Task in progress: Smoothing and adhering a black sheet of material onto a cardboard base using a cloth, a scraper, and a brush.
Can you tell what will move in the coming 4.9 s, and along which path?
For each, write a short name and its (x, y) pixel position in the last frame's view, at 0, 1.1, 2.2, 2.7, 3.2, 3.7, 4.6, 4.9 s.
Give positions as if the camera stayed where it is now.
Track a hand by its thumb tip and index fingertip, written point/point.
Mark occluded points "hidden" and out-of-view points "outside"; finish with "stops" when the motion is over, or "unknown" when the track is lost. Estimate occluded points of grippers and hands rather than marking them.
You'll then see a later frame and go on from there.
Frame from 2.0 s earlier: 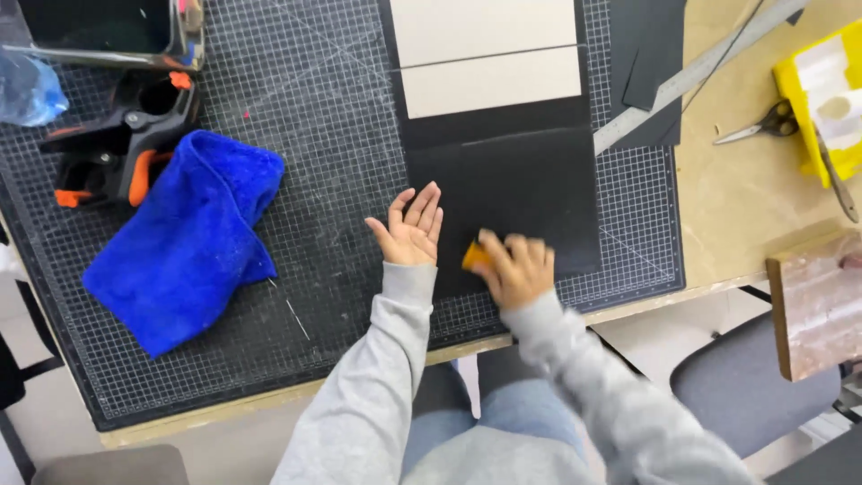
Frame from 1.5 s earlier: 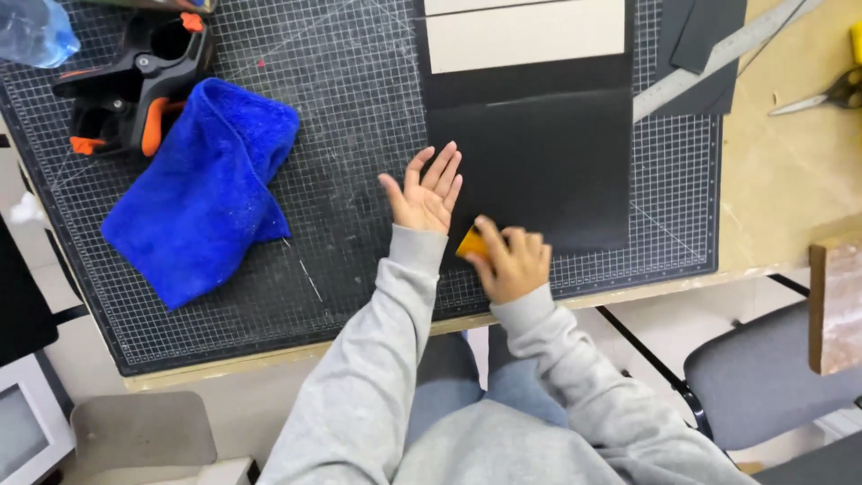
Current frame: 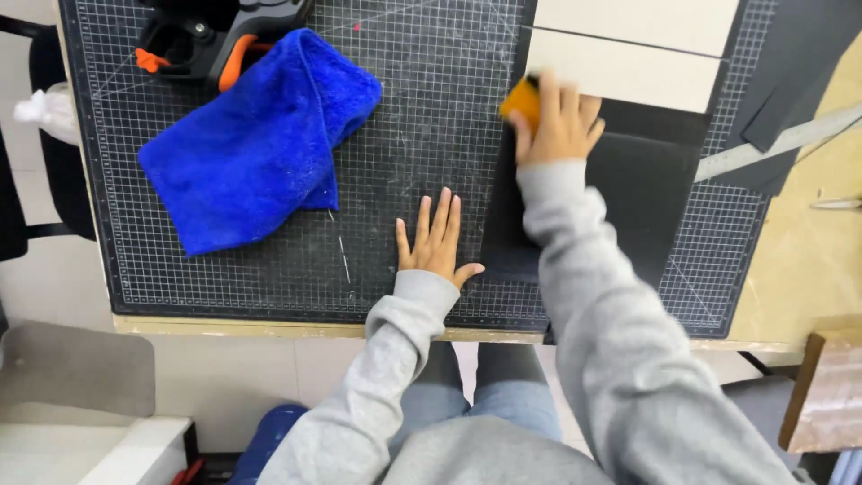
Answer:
orange scraper with black felt edge: (523, 101) (663, 257) (620, 102) (688, 118) (560, 95) (779, 134) (759, 56) (745, 92)
left hand: (481, 267)/(456, 201) (583, 222)/(583, 185) (623, 230)/(597, 196) (628, 229)/(617, 175) (620, 239)/(597, 200) (628, 217)/(621, 170) (604, 171)/(563, 102) (599, 158)/(558, 98)
right hand: (516, 112)/(543, 73) (628, 262)/(666, 237) (580, 118)/(594, 93) (650, 126)/(669, 106) (526, 111)/(535, 81) (734, 146)/(771, 111) (711, 79)/(777, 25) (708, 105)/(775, 68)

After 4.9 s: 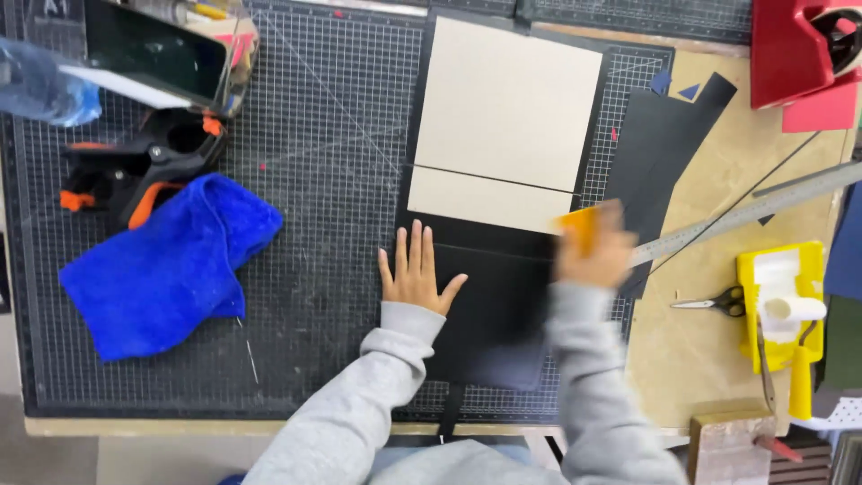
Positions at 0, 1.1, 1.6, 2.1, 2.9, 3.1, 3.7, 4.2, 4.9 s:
orange scraper with black felt edge: (580, 228) (603, 262) (542, 310) (546, 380) (605, 371) (620, 375) stops
cardboard cover with black sheet: (486, 220) (486, 220) (486, 220) (486, 220) (448, 240) (392, 260) (372, 265) (380, 266) (381, 271)
wooden glue brush: (764, 366) (764, 366) (764, 366) (764, 366) (764, 366) (764, 366) (764, 366) (768, 360) (808, 308)
left hand: (467, 277)/(429, 229) (475, 287)/(431, 233) (482, 287)/(432, 232) (482, 283)/(430, 231) (437, 308)/(390, 250) (374, 324)/(334, 272) (454, 304)/(464, 287) (456, 290)/(440, 295) (442, 305)/(439, 307)
right hand: (565, 228)/(608, 206) (587, 262)/(622, 235) (543, 317)/(553, 291) (553, 382)/(558, 361) (594, 360)/(607, 335) (509, 322)/(515, 297) (642, 349)/(653, 349) (779, 385)/(789, 386) (814, 300)/(805, 309)

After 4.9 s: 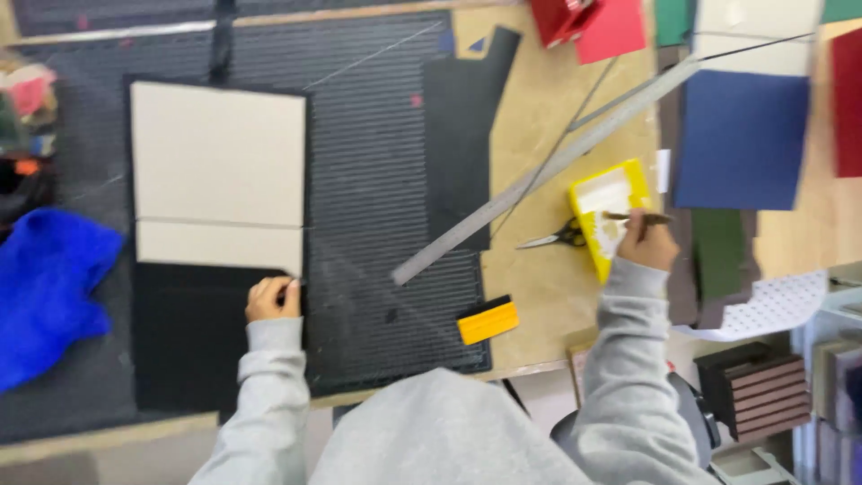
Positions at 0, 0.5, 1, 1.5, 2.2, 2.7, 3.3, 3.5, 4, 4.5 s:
wooden glue brush: (638, 218) (524, 230) (321, 259) (326, 261) (309, 266) (320, 268) (326, 265) (331, 262) (401, 244) (602, 252)
left hand: (295, 282)/(292, 285) (285, 286)/(287, 290) (278, 284)/(281, 284) (274, 286)/(280, 286) (272, 293)/(276, 297) (266, 285)/(261, 285) (281, 287)/(264, 285) (283, 286)/(264, 285) (287, 285)/(263, 285) (284, 278)/(260, 290)
right hand: (635, 209)/(634, 220) (521, 217)/(505, 230) (308, 252)/(305, 260) (310, 255)/(305, 261) (291, 265)/(290, 266) (304, 266)/(302, 271) (314, 258)/(308, 268) (319, 255)/(311, 265) (396, 236)/(387, 238) (595, 259)/(603, 255)

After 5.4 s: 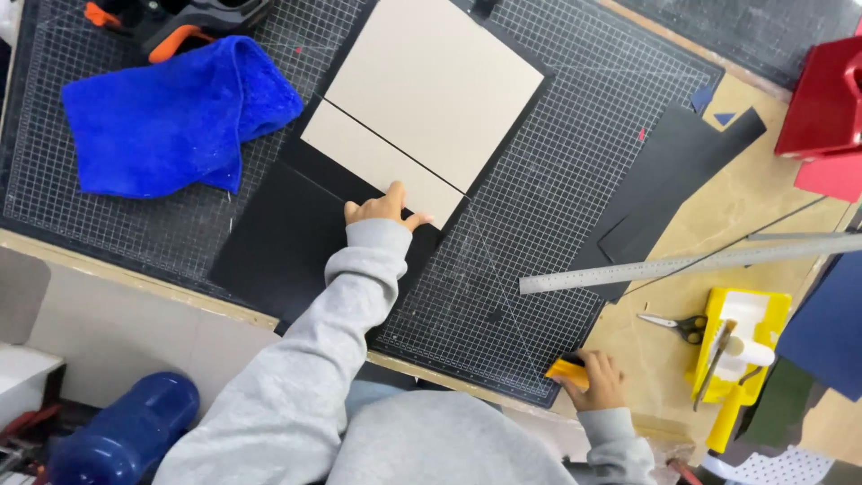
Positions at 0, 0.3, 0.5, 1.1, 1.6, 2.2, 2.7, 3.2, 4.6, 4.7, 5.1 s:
orange scraper with black felt edge: (570, 370) (513, 298) (420, 213) (415, 223) (414, 229) (415, 245) (389, 238) (323, 200) (474, 299) (441, 312) (398, 311)
left hand: (432, 217)/(400, 209) (384, 198)/(390, 206) (386, 210)/(375, 223) (360, 204)/(362, 197) (372, 203)/(353, 228) (365, 205)/(354, 232) (335, 194)/(346, 203) (224, 185)/(235, 194) (108, 305)/(116, 322) (122, 338)/(126, 361) (140, 315)/(142, 342)
right hand: (554, 378)/(573, 355) (502, 304)/(520, 273) (418, 223)/(417, 189) (429, 239)/(418, 201) (419, 242)/(426, 205) (420, 252)/(437, 224) (406, 242)/(416, 227) (349, 206)/(360, 194) (476, 292)/(508, 284) (452, 298)/(466, 288) (387, 318)/(423, 286)

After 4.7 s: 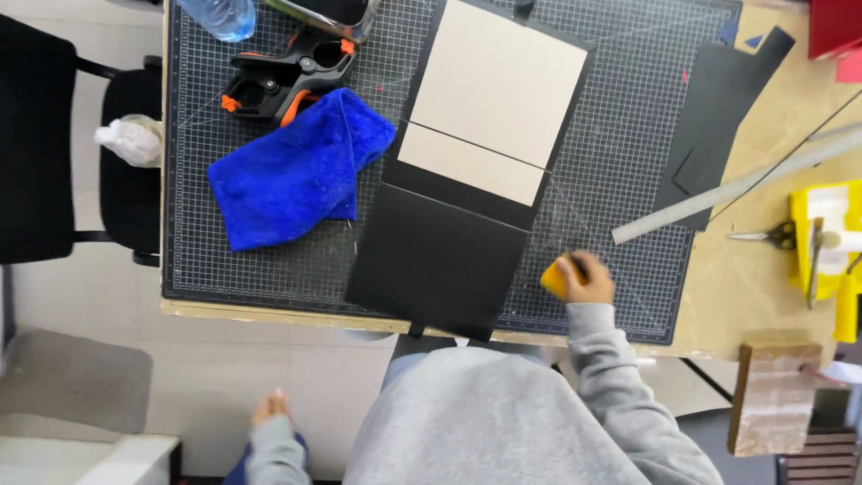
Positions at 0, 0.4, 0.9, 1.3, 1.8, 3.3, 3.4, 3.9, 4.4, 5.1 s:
orange scraper with black felt edge: (563, 275) (524, 284) (557, 274) (586, 238) (570, 233) (548, 185) (532, 242) (534, 215) (493, 196) (496, 244)
cardboard cover with black sheet: (466, 181) (466, 181) (466, 181) (509, 142) (509, 133) stops
left hand: (278, 379)/(283, 400) (292, 353)/(297, 377) (419, 316)/(371, 259) (529, 273)/(472, 236) (550, 270)/(495, 224) (545, 273)/(491, 226) (542, 278)/(490, 226) (540, 284)/(486, 235) (493, 281)/(429, 261) (464, 307)/(425, 286)
right hand: (562, 264)/(569, 254) (509, 297)/(530, 262) (542, 281)/(566, 253) (571, 244)/(595, 212) (556, 243)/(573, 212) (534, 191)/(551, 158) (523, 242)/(534, 214) (520, 222)/(533, 186) (482, 201)/(491, 165) (483, 252)/(490, 215)

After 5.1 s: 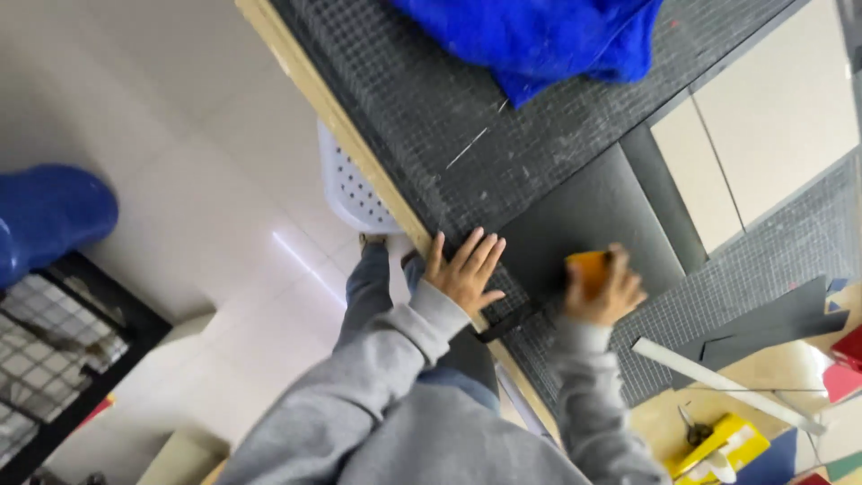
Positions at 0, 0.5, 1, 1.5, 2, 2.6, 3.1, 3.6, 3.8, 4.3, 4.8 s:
orange scraper with black felt edge: (589, 271) (611, 235) (586, 246) (638, 325) (706, 257) (661, 178) (709, 240) (740, 291) (694, 279) (653, 324) (629, 409)
left hand: (504, 292)/(504, 243) (494, 302)/(498, 250) (506, 312)/(509, 252) (607, 244)/(616, 186) (614, 248)/(627, 193) (599, 290)/(613, 238) (602, 292)/(622, 239) (603, 286)/(623, 241) (598, 285)/(618, 243) (601, 290)/(618, 244) (593, 366)/(641, 343)
right hand: (565, 264)/(615, 245) (588, 226)/(640, 218) (568, 239)/(611, 214) (668, 330)/(648, 295) (688, 250)/(734, 252) (644, 177)/(685, 160) (698, 240)/(725, 229) (727, 283)/(763, 279) (677, 274)/(720, 267) (640, 320)/(672, 312) (622, 400)/(650, 408)

